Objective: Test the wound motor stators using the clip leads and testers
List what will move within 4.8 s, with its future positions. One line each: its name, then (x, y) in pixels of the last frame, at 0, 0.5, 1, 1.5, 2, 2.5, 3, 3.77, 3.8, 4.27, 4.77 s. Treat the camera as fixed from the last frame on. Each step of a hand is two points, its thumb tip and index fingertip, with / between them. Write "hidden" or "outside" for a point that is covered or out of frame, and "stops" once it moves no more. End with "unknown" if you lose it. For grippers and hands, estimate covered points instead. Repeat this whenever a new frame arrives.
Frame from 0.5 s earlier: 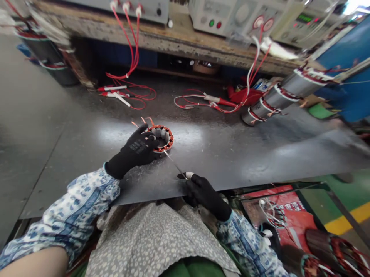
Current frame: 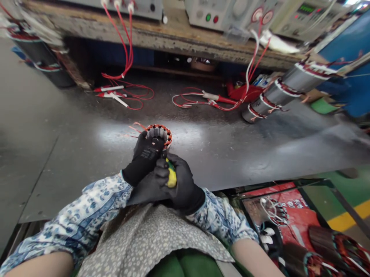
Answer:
copper-wound motor stator: (158, 138) (160, 141) (160, 142) (159, 140) (158, 142) (158, 143) (159, 143) (100, 127) (97, 126) (74, 132) (90, 135)
yellow-green handled hook tool: (169, 171) (188, 177) (197, 170) (192, 172) (200, 158) (194, 126) (183, 152) (214, 106) stops
red and white test clip lead: (110, 88) (110, 88) (110, 88) (110, 88) (110, 88) (110, 88) (110, 88) (110, 88) (110, 88) (136, 117) (143, 125)
red and white test clip lead: (110, 95) (110, 95) (110, 95) (110, 95) (110, 95) (110, 95) (110, 95) (110, 95) (110, 95) (140, 141) (143, 149)
white-handled test clip lead: (120, 101) (120, 101) (120, 101) (120, 101) (120, 101) (120, 101) (120, 101) (120, 101) (120, 101) (147, 151) (156, 159)
left hand: (148, 129)/(151, 131) (169, 151)/(169, 147) (171, 153)/(169, 149) (170, 150)/(168, 143) (169, 153)/(169, 145) (169, 154)/(169, 148) (170, 151)/(167, 148) (112, 132)/(108, 122) (110, 131)/(104, 121) (95, 114)/(108, 108) (99, 134)/(103, 138)
right hand: (160, 149)/(163, 160) (181, 175)/(176, 178) (195, 180)/(189, 180) (181, 172)/(178, 174) (191, 159)/(191, 167) (200, 144)/(191, 151) (194, 162)/(185, 158) (134, 117)/(131, 108) (131, 117)/(127, 107) (152, 164)/(156, 167) (146, 151)/(150, 146)

